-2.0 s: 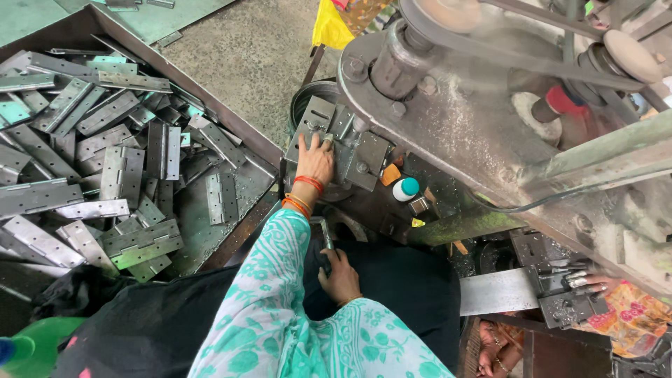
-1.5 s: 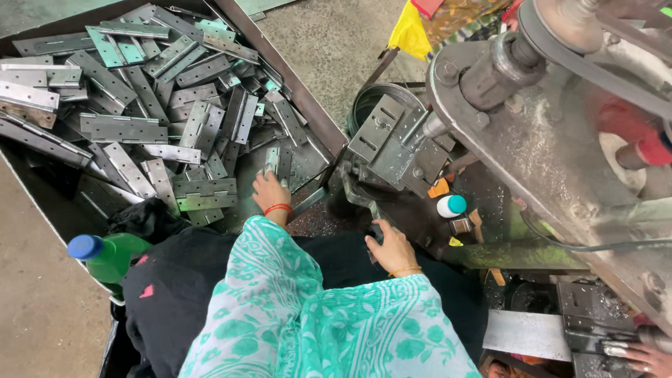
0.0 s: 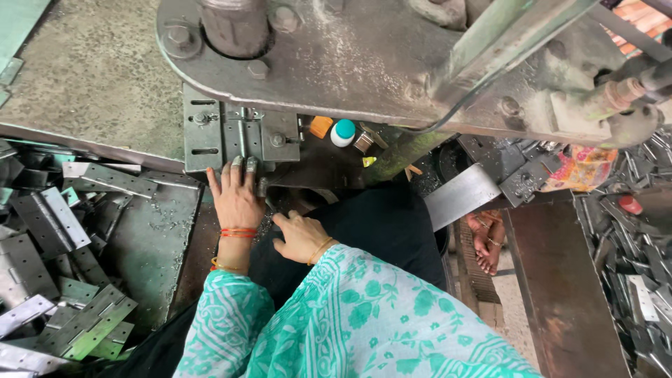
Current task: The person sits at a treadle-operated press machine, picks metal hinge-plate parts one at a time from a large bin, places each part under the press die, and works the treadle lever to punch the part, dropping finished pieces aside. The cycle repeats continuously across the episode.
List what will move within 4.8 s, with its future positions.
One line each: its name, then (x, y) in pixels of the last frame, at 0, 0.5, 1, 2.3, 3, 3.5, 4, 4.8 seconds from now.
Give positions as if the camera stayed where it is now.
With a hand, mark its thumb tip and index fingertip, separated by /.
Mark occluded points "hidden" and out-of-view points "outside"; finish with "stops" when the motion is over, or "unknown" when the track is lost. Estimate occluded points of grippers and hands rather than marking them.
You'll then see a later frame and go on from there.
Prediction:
bent metal lever with black grip: (273, 210) (273, 204) (280, 214) (282, 218) (282, 218) (283, 218) (278, 209) (282, 220)
steel hinge: (243, 136) (245, 125) (244, 124) (244, 123) (245, 122) (246, 111) stops
left hand: (262, 183)/(251, 160) (255, 167)/(253, 151) (251, 167)/(252, 148) (249, 167)/(251, 148) (248, 155)/(244, 144) (254, 140)/(251, 131) (255, 140)/(252, 128) (250, 132)/(246, 120)
right hand: (275, 243)/(277, 220) (280, 241)/(279, 216) (290, 248)/(286, 225) (292, 254)/(286, 235) (292, 256)/(287, 236) (293, 250)/(288, 229) (292, 242)/(287, 218) (294, 255)/(287, 235)

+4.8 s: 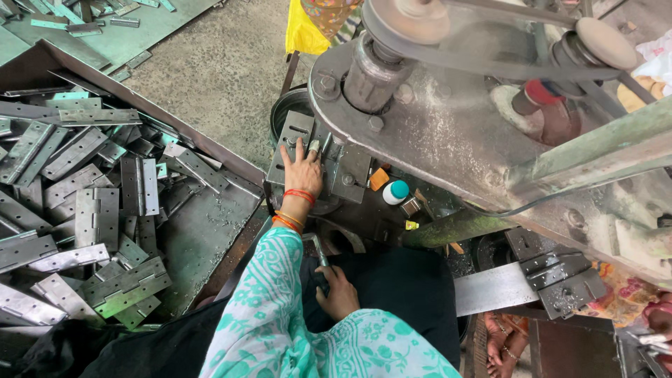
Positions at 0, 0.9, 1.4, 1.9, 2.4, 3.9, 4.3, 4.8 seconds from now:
bent metal lever with black grip: (319, 252) (319, 237) (321, 234) (321, 234) (320, 228) (321, 242) (322, 240) (323, 252)
steel hinge: (324, 149) (313, 177) (319, 199) (333, 180) (317, 172) (326, 146) (324, 145) (325, 137)
left hand: (318, 165)/(318, 155) (302, 212)/(305, 194) (302, 206)/(299, 190) (295, 180)/(290, 157) (306, 199)/(309, 182) (321, 170)/(319, 162) (319, 177)/(317, 168) (318, 165)/(316, 151)
right hand: (317, 289)/(318, 268) (316, 274)/(320, 250) (336, 227)/(344, 209) (357, 193)/(361, 189) (319, 241)/(321, 222) (319, 284)/(319, 258) (322, 276)/(324, 252) (319, 288)/(318, 266)

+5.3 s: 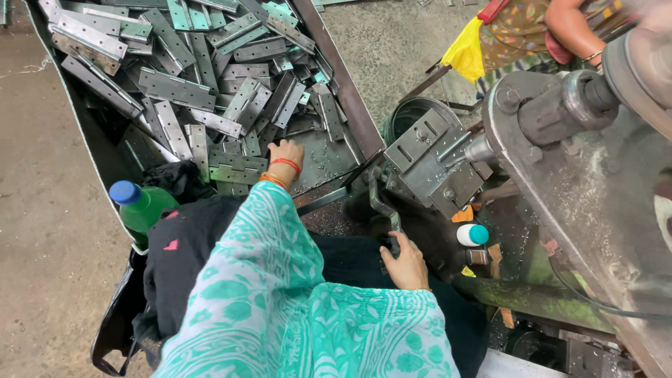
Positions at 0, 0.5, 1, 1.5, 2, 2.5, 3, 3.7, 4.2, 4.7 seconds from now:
bent metal lever with black grip: (395, 223) (395, 225) (394, 225) (393, 226) (380, 239) (390, 227) (391, 227) (391, 224) (382, 238) (390, 229)
steel hinge: (237, 169) (236, 170) (359, 105) (444, 178) (447, 164) (449, 155) (450, 156) (451, 153) stops
left hand: (298, 156)/(300, 147) (277, 168)/(278, 165) (346, 138)/(349, 133) (392, 199)/(403, 190) (396, 188)/(399, 183) (413, 181)/(412, 173) (415, 181)/(415, 171) (419, 178)/(421, 170) (418, 179)/(422, 169) (428, 168)/(431, 157)
right hand: (382, 247)/(392, 231) (377, 249)/(387, 233) (373, 251)/(385, 235) (372, 250)/(383, 235) (360, 264)/(372, 246) (374, 256)/(385, 241) (375, 254)/(387, 238) (376, 253)/(389, 236) (360, 265)/(371, 249) (372, 256)/(382, 243)

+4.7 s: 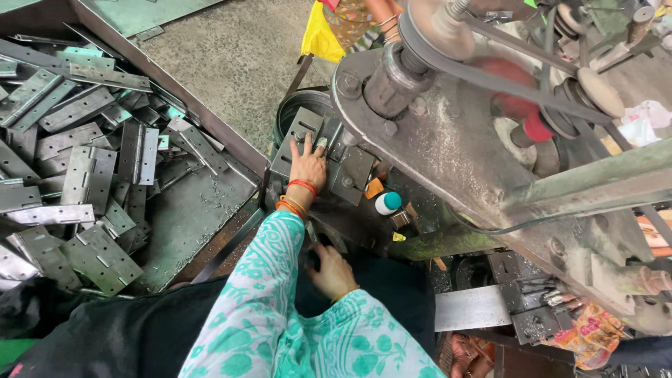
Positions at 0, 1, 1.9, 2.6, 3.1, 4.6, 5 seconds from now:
steel hinge: (332, 143) (314, 179) (329, 192) (316, 173) (322, 162) (328, 145) (330, 138)
left hand: (324, 162)/(323, 150) (297, 210)/(300, 195) (302, 188)/(309, 176) (302, 198)/(305, 182) (306, 190)/(307, 179) (317, 179)/(317, 169) (320, 164)/(321, 152)
right hand: (306, 268)/(311, 250) (303, 263)/(309, 244) (351, 195)/(355, 188) (313, 224)/(316, 205) (300, 283)/(304, 260) (304, 280)/(308, 258) (303, 275)/(307, 256)

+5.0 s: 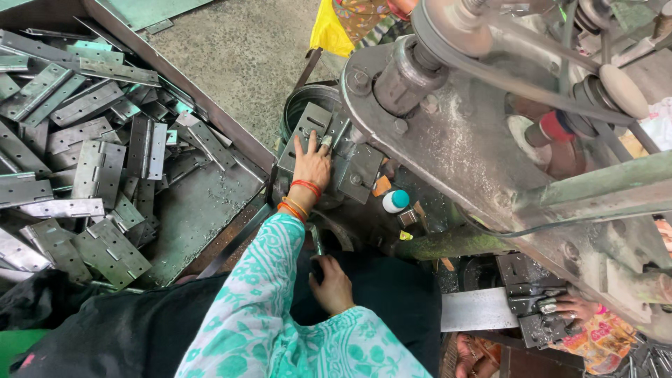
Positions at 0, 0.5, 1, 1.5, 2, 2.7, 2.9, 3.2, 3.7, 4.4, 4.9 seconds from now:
bent metal lever with black grip: (317, 242) (316, 244) (321, 224) (321, 225) stops
steel hinge: (98, 171) (98, 171) (98, 163) (114, 168) (143, 156) (189, 195) (188, 193) (190, 193) (291, 156) (331, 156) (332, 155)
steel hinge: (147, 148) (147, 148) (147, 148) (147, 148) (157, 159) (169, 172) (174, 175) stops
left hand: (327, 161)/(329, 148) (321, 167)/(322, 152) (137, 172)/(120, 157) (130, 179)/(76, 154) (141, 184)/(120, 153) (176, 193)/(157, 176) (199, 204)/(168, 183) (196, 197)/(170, 183) (296, 177)/(287, 163) (304, 201)/(323, 186) (320, 193)/(319, 170)
right hand: (308, 272)/(313, 253) (305, 276)/(310, 254) (321, 256)/(324, 233) (319, 257)/(322, 236) (317, 258)/(321, 237) (313, 260)/(317, 240) stops

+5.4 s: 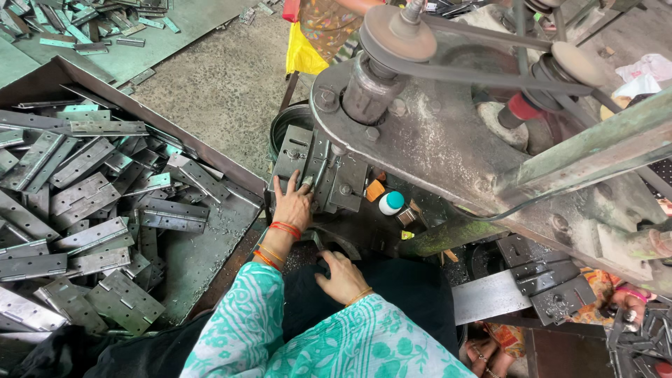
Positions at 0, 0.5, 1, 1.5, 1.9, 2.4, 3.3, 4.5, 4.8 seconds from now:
bent metal lever with black grip: (317, 242) (318, 257) (319, 258) (320, 245) (318, 255) (320, 247) (319, 243) stops
steel hinge: (321, 168) (320, 173) (323, 161) (324, 156) (324, 158) (325, 155) (321, 153) (321, 210) (321, 194)
left hand: (309, 204)/(311, 191) (310, 204)/(312, 188) (316, 190)/(314, 182) (321, 183)/(319, 175) (318, 184)/(319, 170) (318, 186)/(318, 173) (316, 179)/(313, 169) (299, 205)/(300, 198) (292, 194)/(290, 171)
right hand: (317, 276)/(321, 253) (317, 296)/(318, 273) (317, 293)/(319, 271) (321, 279)/(323, 258) (316, 292)/(316, 271) (319, 280)/(321, 261) (318, 279)/(320, 257) (345, 205)/(349, 196) (338, 211)/(339, 200)

